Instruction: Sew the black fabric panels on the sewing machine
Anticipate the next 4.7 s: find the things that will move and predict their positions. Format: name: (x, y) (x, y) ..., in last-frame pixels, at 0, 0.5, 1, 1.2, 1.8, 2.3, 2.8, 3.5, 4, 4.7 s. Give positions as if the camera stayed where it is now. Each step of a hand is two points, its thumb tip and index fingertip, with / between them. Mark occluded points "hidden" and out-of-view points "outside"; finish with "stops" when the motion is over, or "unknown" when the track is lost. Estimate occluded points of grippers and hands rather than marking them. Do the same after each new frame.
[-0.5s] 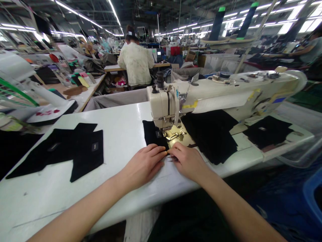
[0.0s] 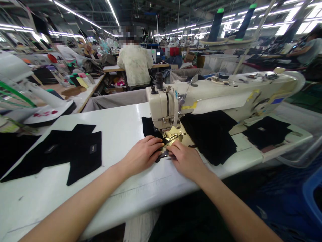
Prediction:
black fabric panel with label: (151, 132) (149, 125) (148, 125) (148, 124) (111, 139) stops
black fabric panel with label: hidden hidden (209, 133) (208, 133) (212, 137) (199, 214) (175, 185) (173, 206) (173, 193) (169, 177)
small metal thread snips: hidden (190, 164) (217, 156) (222, 155) (234, 155) (228, 164) (222, 173) (211, 176) (203, 192) (214, 189)
left hand: (161, 151)/(165, 147) (160, 143)/(163, 140) (159, 143)/(162, 137) (160, 143)/(159, 131) (141, 156)/(139, 154) (174, 146)/(182, 148) (165, 169)/(160, 170) (181, 198)/(180, 168) (165, 163)/(167, 157) (162, 148)/(156, 149)
right hand: (172, 153)/(168, 149) (194, 160)/(182, 155) (209, 154)/(211, 147) (213, 150)/(213, 148) (226, 146)/(222, 148) (205, 194)/(205, 203) (204, 173)/(202, 170) (190, 179)/(189, 177) (184, 198)/(190, 202) (194, 190)/(194, 183)

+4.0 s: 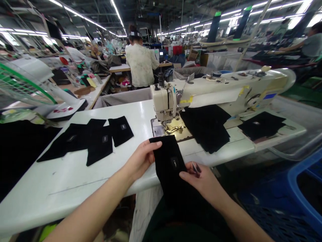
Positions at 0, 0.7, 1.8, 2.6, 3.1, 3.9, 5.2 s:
black fabric panel with label: (171, 168) (171, 158) (163, 154) (162, 152) (162, 151) (162, 149) (159, 133)
small metal thread snips: (196, 169) (205, 168) (189, 173) hidden hidden hidden (174, 155)
left hand: (165, 144)/(167, 142) (163, 134)/(158, 136) (162, 131)/(160, 134) (161, 129)/(159, 132) (162, 129)/(159, 133) (159, 131)/(158, 127) (167, 154)/(170, 150)
right hand: (180, 174)/(185, 178) (189, 168)/(190, 165) (183, 170)/(178, 170) (186, 171)/(179, 171) (185, 169)/(179, 170) (183, 167)/(177, 168) (176, 153)/(169, 150)

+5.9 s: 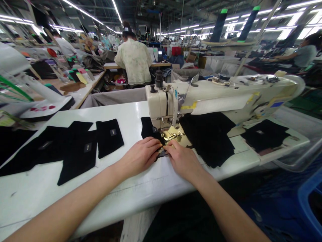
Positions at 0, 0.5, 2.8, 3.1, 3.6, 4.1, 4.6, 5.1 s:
black fabric panel with label: (150, 132) (149, 125) (119, 138) stops
black fabric panel with label: hidden hidden (173, 186) (168, 181) (184, 222) (170, 206) (158, 183) (156, 175)
small metal thread snips: (170, 162) (169, 158) (215, 201) (205, 193) (217, 208) (200, 190) (194, 187) (203, 184)
left hand: (159, 153)/(163, 148) (156, 142)/(161, 139) (161, 172)/(174, 169) (159, 164)/(162, 157) (167, 231)/(179, 190) (173, 186)/(174, 182) (155, 153)/(152, 154) (149, 147)/(148, 147)
right hand: (169, 152)/(164, 150) (172, 155)/(165, 152) (191, 202)/(186, 179) (189, 194)/(186, 179) (199, 197)/(190, 199) (180, 192)/(182, 181) (177, 195)/(176, 184) (186, 186)/(185, 187)

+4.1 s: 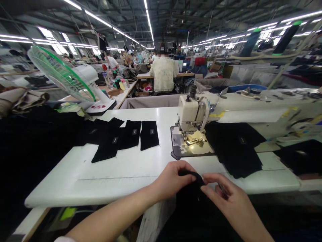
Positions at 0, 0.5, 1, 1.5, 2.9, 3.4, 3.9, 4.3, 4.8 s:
black fabric panel with label: (193, 196) (184, 174) (182, 168) (181, 169) (182, 163) (181, 161) (184, 154) (183, 151) (181, 142)
small metal thread snips: (222, 191) (216, 186) (225, 187) (209, 195) (202, 192) (203, 194) (203, 197) (201, 189) (196, 173)
left hand: (197, 179)/(197, 177) (182, 148)/(179, 150) (177, 143)/(175, 144) (183, 141)/(180, 144) (182, 137)/(179, 140) (181, 135)/(179, 138) (189, 181)/(194, 178) (188, 181)/(194, 177) (188, 169)/(192, 165)
right hand: (202, 187)/(204, 180) (200, 189)/(198, 181) (207, 184)/(206, 186) (200, 192)/(195, 188) (205, 189)/(197, 187) (205, 188)/(196, 186) (204, 189)/(194, 184) (203, 183)/(194, 181) (196, 170)/(191, 166)

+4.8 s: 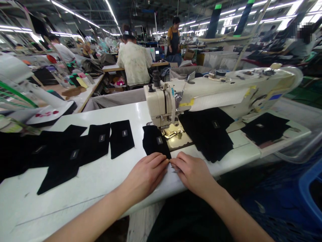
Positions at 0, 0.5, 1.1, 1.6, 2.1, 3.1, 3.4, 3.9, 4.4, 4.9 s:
black fabric panel with label: (155, 143) (153, 134) (147, 125) (147, 124) (142, 126) (134, 129) stops
black fabric panel with label: (209, 132) (209, 132) (209, 132) (209, 131) (209, 134) (196, 144) (200, 143) (207, 207) (171, 179) (170, 168)
small metal thread snips: (177, 170) (178, 165) (180, 159) (219, 151) (226, 154) (215, 164) (221, 144) (242, 207) (214, 171) (217, 165)
left hand: (166, 170)/(171, 163) (163, 154)/(166, 151) (160, 140)/(163, 138) (159, 139)/(163, 137) (150, 143)/(156, 137) (191, 152)/(192, 149) (194, 155)/(196, 149) (200, 186)/(209, 148) (163, 169)/(161, 168) (153, 152)/(151, 150)
right hand: (177, 166)/(171, 164) (170, 153)/(167, 150) (181, 157)/(176, 155) (210, 150)/(213, 142) (217, 149)/(215, 146) (200, 158)/(202, 149) (210, 142)/(213, 137) (217, 192)/(204, 188) (196, 175)/(197, 177) (201, 161)/(203, 165)

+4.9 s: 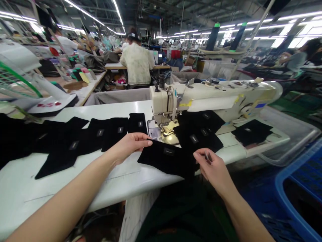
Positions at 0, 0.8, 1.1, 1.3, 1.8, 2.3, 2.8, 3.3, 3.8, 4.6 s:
black fabric panel with label: (167, 159) (160, 162) (158, 160) (154, 161) (158, 160) (158, 157) (158, 156) (157, 155) (157, 148) (156, 140)
small metal thread snips: (208, 158) (189, 180) (184, 179) (180, 181) (184, 179) (181, 181) (180, 181) (177, 178) (179, 183) (172, 163)
left hand: (154, 144)/(151, 143) (158, 135)/(156, 138) (158, 133)/(153, 136) (155, 134)/(149, 136) (157, 133)/(156, 135) (157, 131)/(156, 134) (157, 131)/(156, 134) (157, 130)/(154, 133) (164, 164)/(166, 166) (165, 165)/(169, 161)
right hand: (195, 154)/(196, 158) (180, 176)/(176, 174) (177, 174)/(171, 175) (174, 175)/(168, 176) (178, 174)/(173, 174) (177, 173)/(172, 174) (177, 172)/(171, 175) (177, 171)/(171, 173) (179, 175)/(170, 171) (172, 162)/(167, 160)

